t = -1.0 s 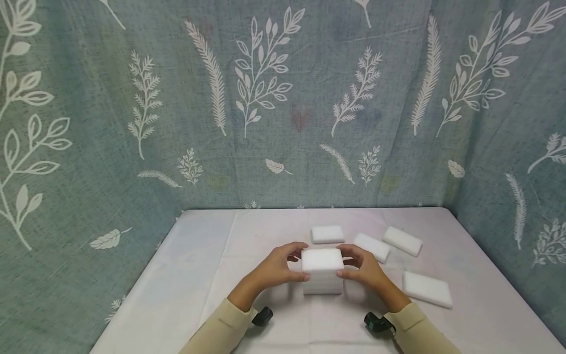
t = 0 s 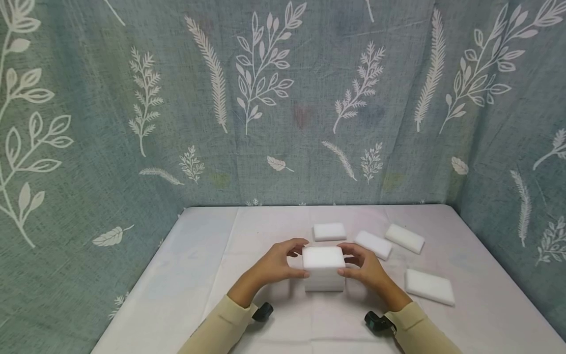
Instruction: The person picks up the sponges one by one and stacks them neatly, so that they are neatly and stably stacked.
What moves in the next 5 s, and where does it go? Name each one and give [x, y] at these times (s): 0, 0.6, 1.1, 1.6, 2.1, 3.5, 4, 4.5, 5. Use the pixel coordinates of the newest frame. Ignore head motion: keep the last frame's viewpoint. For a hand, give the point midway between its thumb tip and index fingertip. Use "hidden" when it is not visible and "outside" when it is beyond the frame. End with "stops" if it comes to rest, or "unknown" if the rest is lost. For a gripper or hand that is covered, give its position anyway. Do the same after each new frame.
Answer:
right hand: [327, 258] [327, 258] [328, 258] [329, 257] [337, 239] [328, 230] stops

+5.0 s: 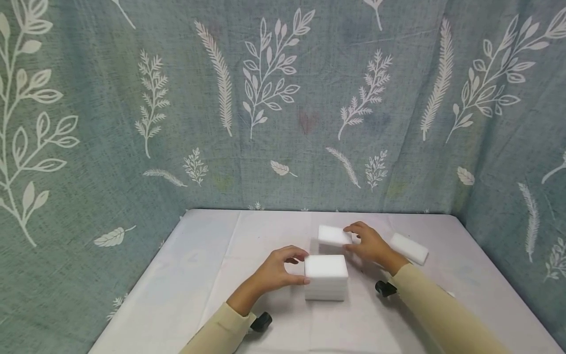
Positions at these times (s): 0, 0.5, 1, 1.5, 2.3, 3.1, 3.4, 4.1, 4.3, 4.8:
white rectangular sponge: [335, 237] [342, 242] [346, 240] [345, 238] [340, 249] [333, 257] [332, 259] [328, 260] stops
right hand: [332, 238] [340, 243] [345, 242] [344, 241] [340, 252] [334, 260] [331, 262] [329, 263] stops

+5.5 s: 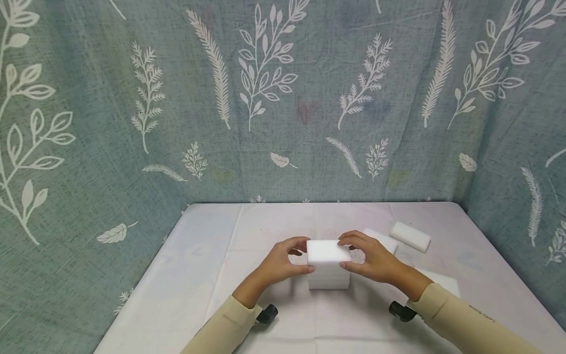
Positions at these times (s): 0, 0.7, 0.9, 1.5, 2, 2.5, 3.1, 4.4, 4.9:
white rectangular sponge: [382, 241] [382, 241] [382, 241] [382, 241] [382, 241] [382, 241] [377, 243] [375, 239] [368, 235]
right hand: [328, 254] [328, 253] [328, 253] [333, 255] [346, 252] [360, 245] [365, 245] [366, 241] [361, 237]

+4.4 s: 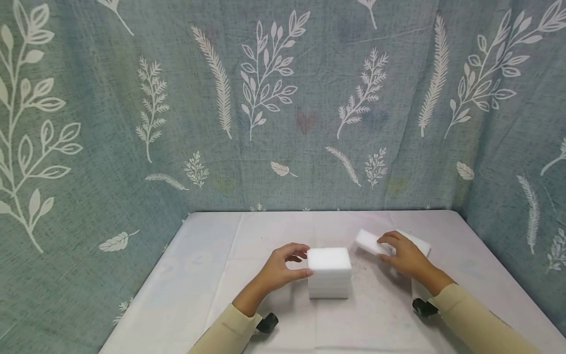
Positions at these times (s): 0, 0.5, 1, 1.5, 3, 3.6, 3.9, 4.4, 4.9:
white rectangular sponge: [374, 244] [368, 240] [360, 237] [355, 234] [336, 250] [332, 253] stops
right hand: [366, 248] [361, 244] [355, 241] [349, 239] [330, 255] [326, 258] stops

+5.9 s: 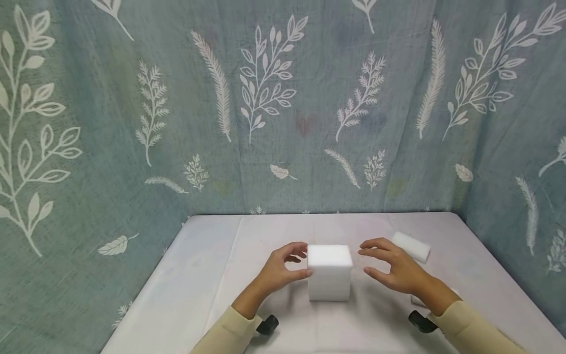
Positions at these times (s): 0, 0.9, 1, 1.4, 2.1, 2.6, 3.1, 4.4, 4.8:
white rectangular sponge: [418, 300] [418, 300] [418, 300] [418, 300] [424, 290] [406, 287] [407, 287] [396, 266] [388, 250]
right hand: [350, 260] [384, 278] [388, 279] [398, 289] [400, 288] [385, 286] [396, 289] [394, 272] [385, 256]

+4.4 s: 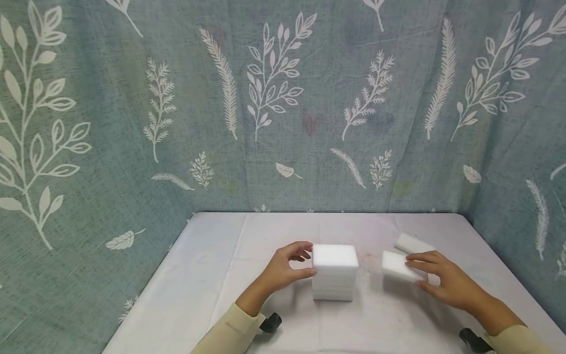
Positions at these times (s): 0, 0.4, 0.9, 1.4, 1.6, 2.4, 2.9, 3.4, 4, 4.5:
white rectangular sponge: [404, 266] [395, 250] [385, 238] [375, 234] [370, 234] [351, 240] [343, 247] [339, 249] stops
right hand: [399, 273] [390, 256] [380, 243] [370, 240] [366, 240] [346, 245] [339, 250] [335, 253] stops

